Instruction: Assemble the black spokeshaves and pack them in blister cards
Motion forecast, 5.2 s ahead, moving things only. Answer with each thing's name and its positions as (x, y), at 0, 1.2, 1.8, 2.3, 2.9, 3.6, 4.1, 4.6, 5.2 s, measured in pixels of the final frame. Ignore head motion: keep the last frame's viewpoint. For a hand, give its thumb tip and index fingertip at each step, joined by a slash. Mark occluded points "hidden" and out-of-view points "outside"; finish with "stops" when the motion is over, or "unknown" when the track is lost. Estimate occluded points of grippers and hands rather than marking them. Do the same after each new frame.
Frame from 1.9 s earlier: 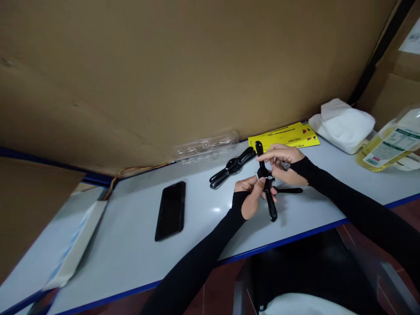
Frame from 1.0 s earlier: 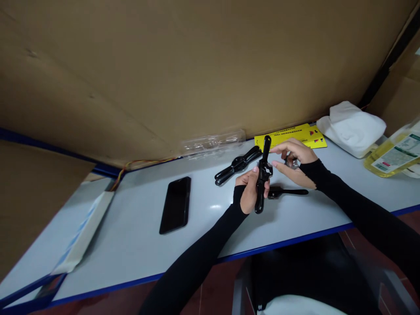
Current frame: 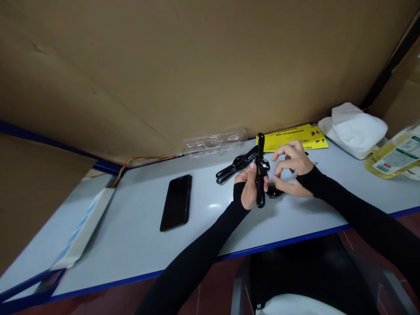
left hand: (257, 161)/(267, 181) (261, 164)/(271, 184) (261, 164)/(271, 184) (259, 163)/(267, 183) (261, 164)/(270, 181) (260, 164)/(270, 182) (260, 164)/(269, 182) (262, 164)/(269, 183) (266, 165)/(270, 174)
right hand: (274, 175)/(272, 174) (270, 184)/(269, 172) (270, 178)/(275, 171) (269, 182)/(272, 171) (272, 162)/(271, 160) (273, 168)/(267, 164) (277, 171)/(268, 171) (268, 174)/(264, 164) (274, 166)/(274, 167)

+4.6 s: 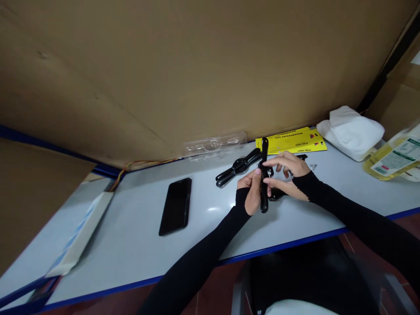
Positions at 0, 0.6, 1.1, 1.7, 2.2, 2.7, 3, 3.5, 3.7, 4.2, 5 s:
black spokeshave: (264, 173) (267, 173) (267, 174) (270, 173) (250, 161) (248, 169) (245, 172) stops
black spokeshave: (276, 193) (276, 193) (276, 193) (276, 193) (276, 193) (275, 194) (273, 188) (270, 177) stops
square steel blade: hidden (267, 168) (268, 171) (271, 167) (290, 171) hidden hidden hidden hidden hidden hidden
left hand: (262, 167)/(269, 185) (266, 168)/(270, 176) (270, 170)/(271, 173) (271, 171)/(276, 171) (247, 166)/(248, 169) (242, 171)/(243, 167) (267, 185)/(268, 182) (278, 179)/(271, 181) (281, 192)/(275, 185) (280, 188)/(277, 182) (277, 189)/(274, 173)
right hand: (268, 176)/(264, 167) (274, 168)/(274, 170) (287, 164)/(283, 166) (268, 170)/(274, 164) (285, 167)/(289, 165) (277, 207)/(271, 192) (271, 190)/(268, 189) (272, 172)/(278, 165) (267, 179)/(271, 175) (267, 176)/(272, 177) (262, 181)/(274, 180)

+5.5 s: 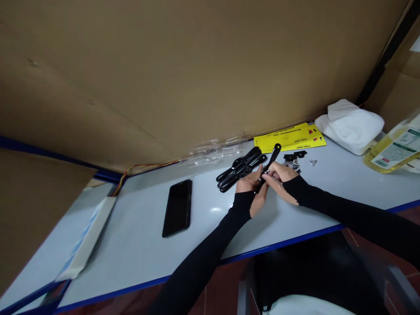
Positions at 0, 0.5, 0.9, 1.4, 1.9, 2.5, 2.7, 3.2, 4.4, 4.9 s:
left hand: (271, 181)/(268, 167) (275, 182)/(271, 171) (277, 182)/(273, 172) (278, 186)/(274, 178) (276, 182)/(270, 178) (277, 183)/(273, 177) (278, 184)/(272, 177) (276, 182)/(272, 177) (276, 181)/(272, 173) (276, 179)/(273, 173)
right hand: (263, 176)/(272, 178) (265, 175)/(271, 179) (271, 167)/(265, 168) (278, 176)/(269, 177) (277, 178)/(265, 175) (277, 177)/(270, 177) (276, 179)/(271, 181) (273, 180)/(262, 174) (275, 177)/(273, 177) (266, 174)/(268, 173)

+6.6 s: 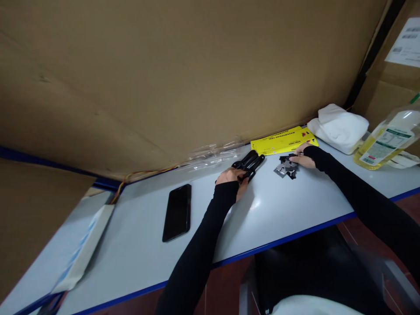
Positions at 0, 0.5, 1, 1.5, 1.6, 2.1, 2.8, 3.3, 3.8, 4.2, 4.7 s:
clear plastic blister shell: (211, 154) (211, 154) (214, 152) (217, 150) (233, 163) (252, 216) (236, 187) (210, 150) (219, 153) stops
left hand: (246, 179)/(246, 178) (238, 165)/(239, 165) unknown
right hand: (288, 160)/(298, 162) (299, 162)/(299, 160) (298, 164)/(303, 164) (267, 139)/(273, 142) (267, 143)/(270, 147) (289, 144)/(289, 133) (280, 152)/(282, 149) (281, 154)/(284, 154) (284, 163)/(283, 158) (281, 174)/(278, 164) (279, 175)/(277, 167)

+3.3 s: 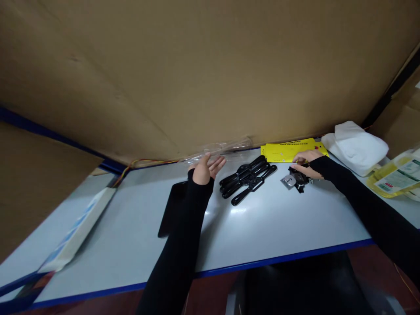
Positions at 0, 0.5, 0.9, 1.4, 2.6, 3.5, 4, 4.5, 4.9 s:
black spokeshave: (255, 184) (255, 184) (255, 182) (257, 186) (277, 199) (282, 212) (282, 215) (284, 215) (282, 211)
clear plastic blister shell: (220, 151) (229, 155) stops
square steel blade: (289, 181) (289, 181) (289, 181) (285, 183) (284, 184) (282, 205) (284, 210) (284, 212) (282, 207)
left hand: (211, 156)/(209, 155) (234, 163)/(228, 168) (258, 187)/(255, 179) (258, 189)/(257, 183) (275, 208)/(277, 192) (277, 215)/(278, 200) (278, 218)/(277, 202) (277, 218)/(278, 201) (278, 214)/(276, 198)
right hand: (291, 165)/(293, 165) (292, 175)/(292, 169) (288, 186)/(286, 174) (286, 186)/(285, 177) (285, 179)/(289, 183) (280, 197)/(280, 199) (280, 205)/(278, 204) (278, 206)/(274, 205) (276, 206)/(273, 201)

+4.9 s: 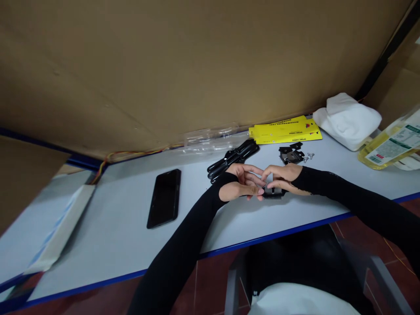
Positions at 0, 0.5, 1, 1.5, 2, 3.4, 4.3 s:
black spokeshave: (273, 192) (271, 174) (269, 175) (265, 172) (263, 171) (283, 192) (269, 172)
square steel blade: (272, 187) (272, 172) (270, 173) (266, 168) (263, 168) hidden hidden
black spokeshave cap plate: hidden hidden hidden hidden (296, 153) (285, 190) (269, 169)
left hand: (268, 194)/(267, 179) (272, 173)/(266, 167) (271, 171)/(266, 172) (264, 166)/(259, 167) (259, 163)/(256, 166) (285, 182)/(281, 188) (268, 168)/(264, 168)
right hand: (266, 187)/(264, 183) (265, 166)/(269, 167) (265, 168)/(268, 170) (279, 143)/(279, 151) (292, 157)/(287, 153) (283, 186)/(279, 174) (272, 169)/(263, 168)

